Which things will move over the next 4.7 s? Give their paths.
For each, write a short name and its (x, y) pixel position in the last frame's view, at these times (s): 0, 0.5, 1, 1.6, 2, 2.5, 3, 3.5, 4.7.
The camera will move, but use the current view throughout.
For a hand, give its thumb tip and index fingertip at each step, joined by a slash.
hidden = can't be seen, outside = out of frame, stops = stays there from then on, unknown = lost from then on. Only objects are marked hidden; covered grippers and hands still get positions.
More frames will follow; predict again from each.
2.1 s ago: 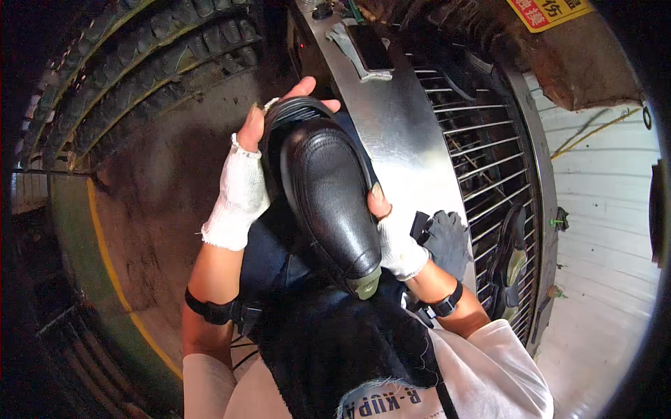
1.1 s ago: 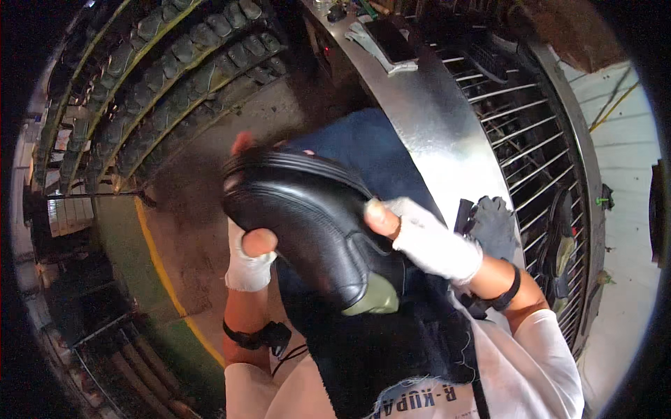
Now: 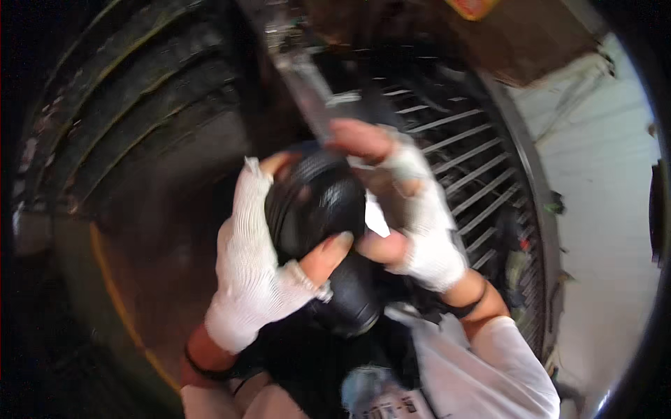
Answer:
black leather shoe with sole on green last: (323, 230) (330, 235) (306, 247) (284, 184) (282, 165) (275, 150) (279, 191) (283, 245) (280, 271)
left hand: (338, 231)/(280, 149) (334, 252)/(286, 189) (297, 260)/(318, 224) (290, 227)/(278, 191) (289, 205)/(275, 172) (281, 179)/(274, 158) (286, 262)/(272, 168) (220, 212)/(265, 194) (274, 228)/(269, 173)
right hand: (361, 259)/(355, 152) (374, 236)/(365, 214) (338, 202)/(328, 174) (312, 200)/(314, 189) (303, 198)/(309, 180) (295, 179)/(298, 159) (345, 201)/(321, 199) (332, 260)/(317, 238) (318, 226)/(301, 210)

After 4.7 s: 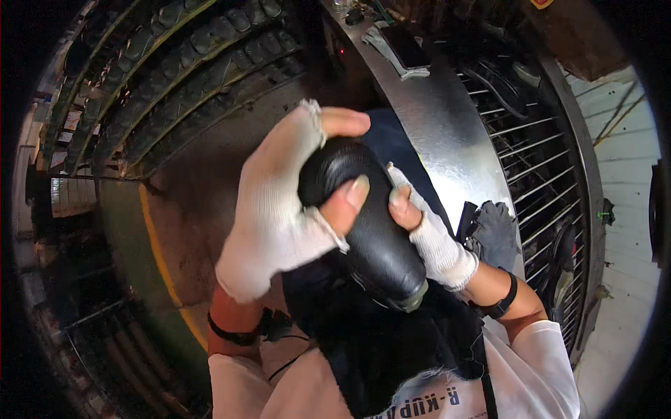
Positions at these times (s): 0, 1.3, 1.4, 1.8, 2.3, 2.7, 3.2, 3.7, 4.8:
black leather shoe with sole on green last: (367, 225) (554, 182) (558, 218) stops
black rubber sole: (497, 87) (497, 87) (497, 87) (486, 89) (409, 161) (376, 178) (373, 173) (375, 186) (336, 142)
black leather shoe upper on green last: (524, 75) (524, 75) (524, 75) hidden hidden hidden (511, 138) (510, 139) (405, 174)
left hand: (358, 183)/(353, 127) (374, 179)/(379, 185) (373, 177)/(377, 183) (371, 180)/(376, 185) (397, 175)/(399, 167) (365, 201)/(365, 195) (364, 196)/(367, 187) (349, 191)/(346, 174) (316, 101)/(340, 88)
right hand: (395, 190)/(372, 176) (541, 198)/(555, 176) (515, 160)/(522, 145) (489, 117)/(493, 120) (478, 105)/(473, 90) (503, 105)/(504, 81) (522, 147)/(512, 129) (514, 140)/(513, 143) (445, 155)/(402, 170)

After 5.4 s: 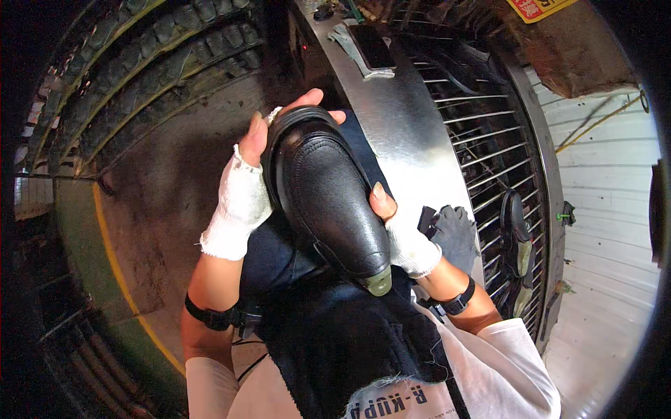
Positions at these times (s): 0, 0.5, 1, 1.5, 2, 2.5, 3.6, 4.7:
black rubber sole: (273, 178) (318, 150) (298, 203) (368, 171) (442, 180) (293, 162) (319, 175) (306, 102)
black leather shoe upper on green last: (330, 201) (321, 205) (308, 258) (420, 261) (511, 251) (335, 177) hidden (311, 119)
left hand: (252, 106)/(315, 94) (299, 241)/(276, 128) (226, 267)/(245, 158) (303, 248)/(299, 145) (409, 249)/(391, 145) (364, 186)/(297, 113) (283, 165)/(278, 135) (308, 155)/(300, 132)
right hand: (376, 179)/(332, 207) (352, 204)/(336, 234) (334, 248)/(332, 209) (385, 184)/(369, 174) (414, 229)/(380, 163) (383, 233)/(388, 174) (332, 144)/(331, 125) (325, 162)/(331, 133)

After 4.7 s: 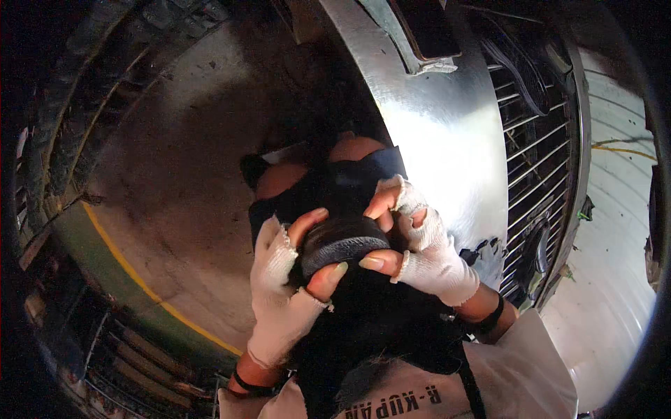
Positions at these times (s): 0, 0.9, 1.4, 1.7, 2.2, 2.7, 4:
black rubber sole: (344, 247) (485, 376) (362, 370) (377, 324) (370, 370) (478, 235) hidden
black leather shoe upper on green last: (344, 222) (443, 403) (352, 386) (353, 344) (372, 383) (496, 245) hidden
black rubber sole: (519, 71) (519, 71) (519, 71) (519, 71) (519, 71) (519, 71) (389, 215)
left hand: (343, 266)/(321, 216) (400, 389)/outside outside/(280, 390) (264, 331)/(352, 303) (314, 396)/(312, 324) (413, 333)/(423, 276) (390, 253)/(379, 231)
right hand: (366, 263)/(371, 215) (545, 377)/(496, 367) (443, 381)/(409, 345) (391, 345)/(398, 325) outside/(409, 385) (527, 249)/(502, 228) (545, 212)/(520, 184)

